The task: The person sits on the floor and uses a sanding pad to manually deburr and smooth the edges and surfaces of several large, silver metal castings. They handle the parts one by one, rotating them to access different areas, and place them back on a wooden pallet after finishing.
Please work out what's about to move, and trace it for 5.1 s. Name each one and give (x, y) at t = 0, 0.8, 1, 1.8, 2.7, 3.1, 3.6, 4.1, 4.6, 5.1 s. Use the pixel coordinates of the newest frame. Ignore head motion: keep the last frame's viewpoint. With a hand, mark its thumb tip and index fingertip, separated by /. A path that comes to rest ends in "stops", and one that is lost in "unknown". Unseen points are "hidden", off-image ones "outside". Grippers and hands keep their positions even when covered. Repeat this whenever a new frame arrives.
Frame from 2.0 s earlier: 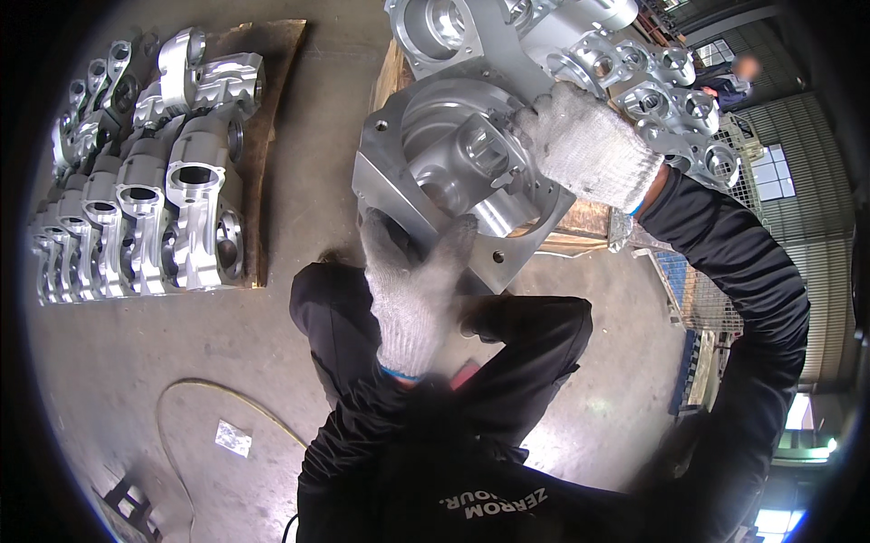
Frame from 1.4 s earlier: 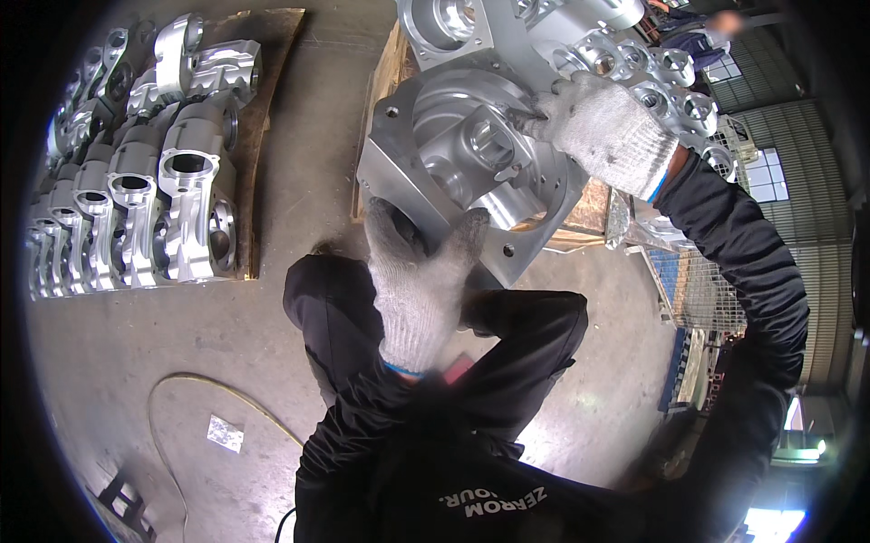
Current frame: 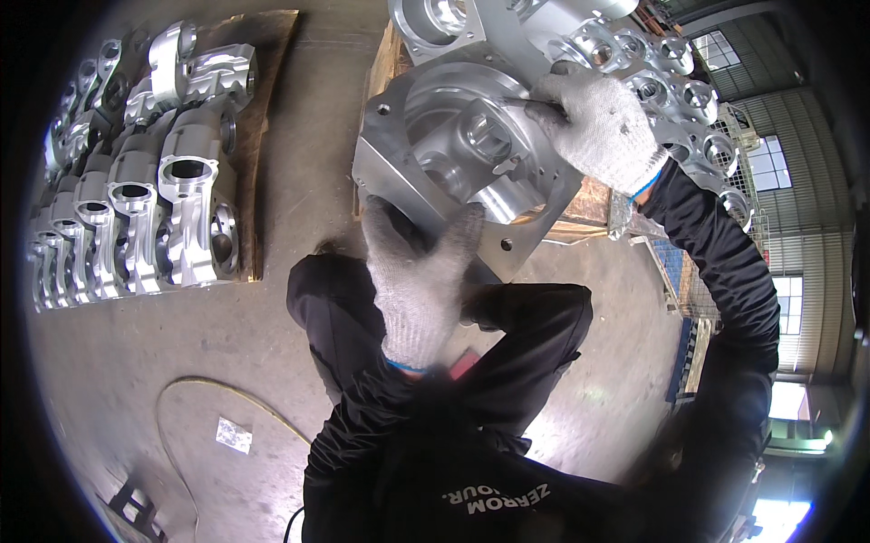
right hand: (532, 104)/(538, 93) (537, 107)/(539, 92) (519, 85)/(519, 62) (565, 116)/(537, 101) (550, 119)/(528, 90) (549, 107)/(532, 89) (545, 97)/(527, 88) (543, 94)/(530, 76) (547, 89)/(542, 73) (547, 96)/(544, 81)

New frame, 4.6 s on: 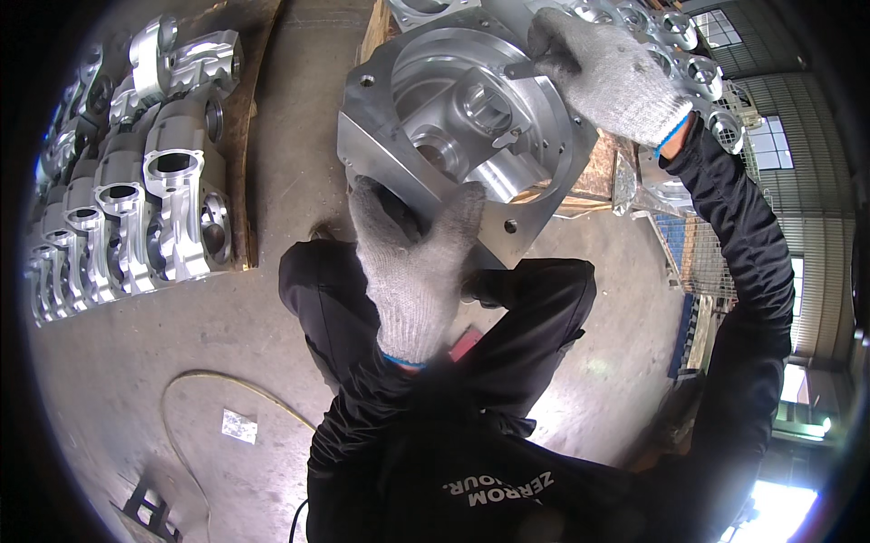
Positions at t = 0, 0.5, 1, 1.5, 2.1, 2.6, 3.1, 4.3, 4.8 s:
small flat metal blade: (519, 71) (527, 80) (531, 84) (512, 72) (515, 69) (513, 65) (522, 76) stops
right hand: (550, 58)/(543, 40) (549, 65)/(546, 49) (557, 67)/(548, 52) (547, 73)/(536, 57) (549, 84)/(533, 58) (546, 67)/(533, 40) (547, 68)/(538, 47) (545, 61)/(546, 47) (552, 64)/(543, 43)

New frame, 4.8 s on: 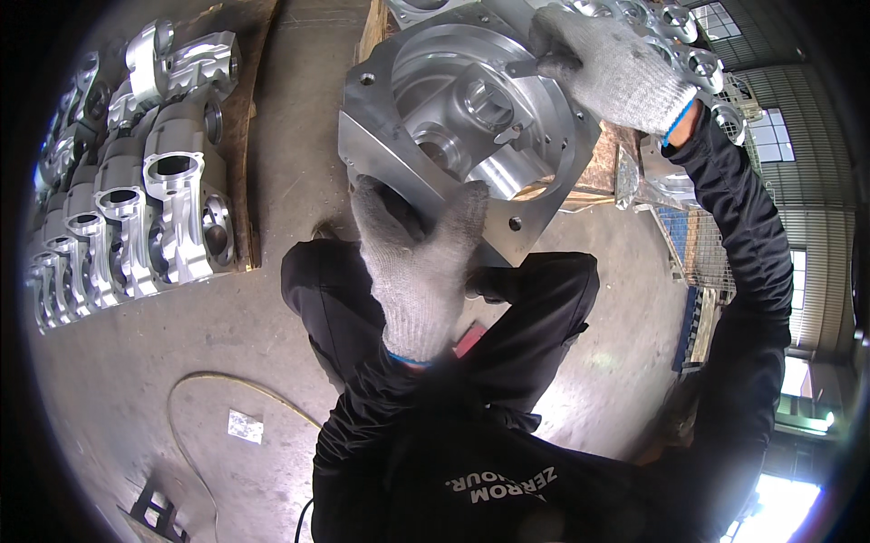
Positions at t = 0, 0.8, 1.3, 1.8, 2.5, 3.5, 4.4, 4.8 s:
right hand: (552, 58)/(542, 38) (537, 48)/(524, 18) (545, 54)/(531, 22) (527, 37)/(512, 7) (555, 67)/(545, 43) (540, 66)/(536, 43) (548, 76)/(557, 63) (548, 66)/(552, 53)

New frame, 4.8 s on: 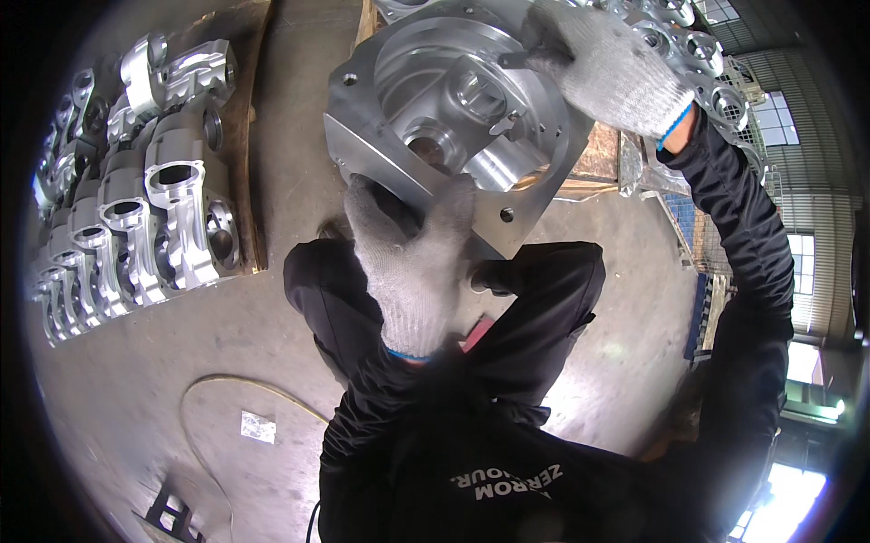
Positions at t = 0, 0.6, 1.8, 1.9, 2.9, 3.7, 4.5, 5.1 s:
large silver metal casting: (455, 98) (459, 99) (484, 59) (488, 66) (451, 61) stops
small flat metal blade: (514, 61) (508, 58) (655, 105) (657, 125) (621, 169) stops
left hand: (469, 181)/(389, 158) (456, 188)/(397, 164) (392, 186)/(373, 156) (398, 186)/(372, 148) (316, 138)/(267, 95) (332, 155)/(301, 100) (312, 151)/(276, 111) (322, 140)/(278, 109)
right hand: (540, 54)/(543, 41) (542, 51)/(531, 31) (662, 140)/(672, 132) (664, 151)/(672, 148) (628, 182)/(625, 176) (635, 176)/(637, 173) (629, 170)/(631, 168) (629, 174)/(629, 172)

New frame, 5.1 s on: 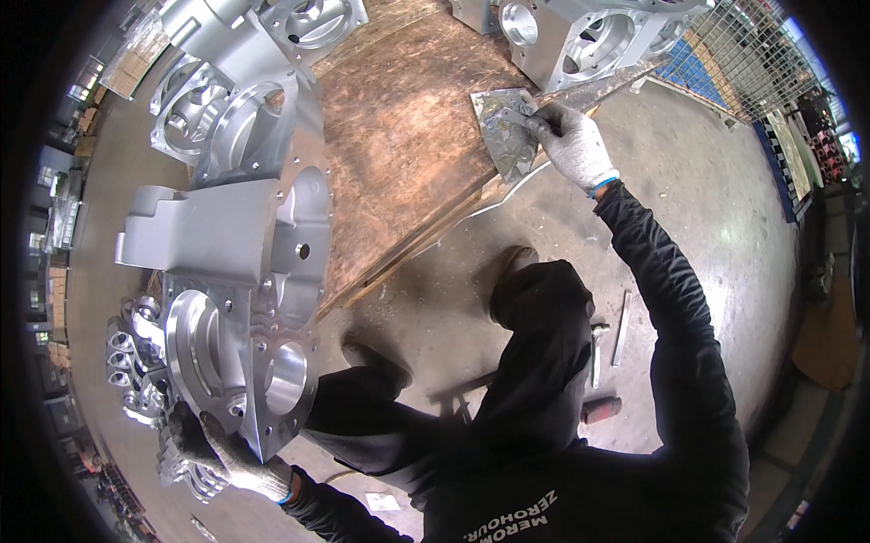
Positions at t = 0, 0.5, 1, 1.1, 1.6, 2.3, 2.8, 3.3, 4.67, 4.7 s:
large silver metal casting: (242, 250) (240, 248) (240, 256) (235, 253) (188, 333) (189, 380) (187, 387) stops
small flat metal blade: (517, 118) (533, 118) (550, 68) (558, 50) (254, 157) (213, 292) (218, 278) (219, 285) (208, 289) (208, 290)
left hand: (202, 416)/(181, 414) (200, 418)/(181, 415) (214, 405)/(187, 401) (224, 402)/(187, 393) (232, 416)/(183, 403) (239, 408)/(185, 399) (236, 410)/(180, 407) (239, 410)/(182, 405) (232, 407)/(181, 404) (230, 407)/(181, 404)
right hand: (531, 124)/(534, 118) (532, 116)/(527, 120) (562, 56)/(549, 63) (572, 41)/(559, 49) (297, 172)/(296, 172) (229, 283)/(211, 282) (238, 270)/(221, 263) (233, 279)/(220, 274) (211, 279)/(200, 276) (211, 279)/(200, 276)

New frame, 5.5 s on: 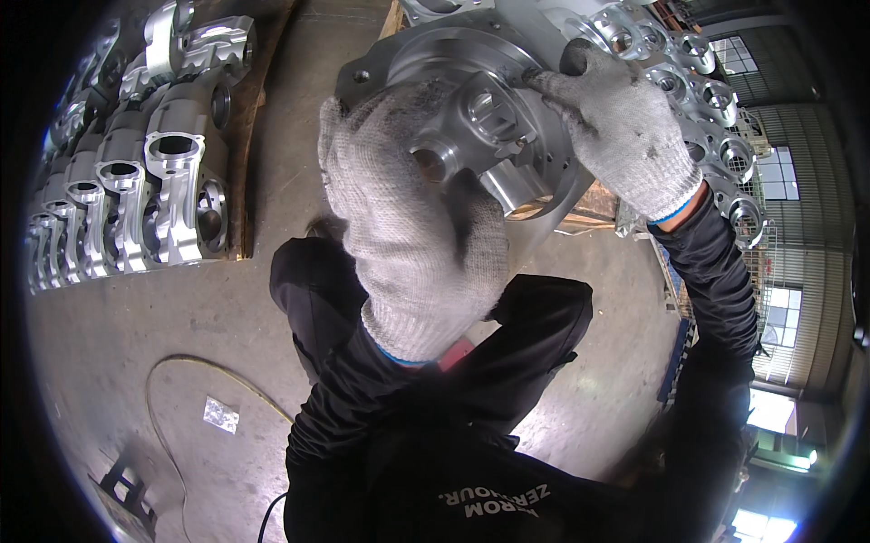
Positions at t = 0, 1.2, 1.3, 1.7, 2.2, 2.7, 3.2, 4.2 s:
small flat metal blade: (518, 80) (524, 90) (523, 86) (523, 95) (501, 65) (506, 66) (508, 62) (523, 88)
right hand: (570, 105)/(540, 79) (571, 116)/(550, 93) (571, 111)/(550, 88) (576, 107)/(551, 91) (540, 59)/(531, 56) (548, 59)/(527, 48) (550, 59)/(530, 45) (576, 101)/(550, 86)

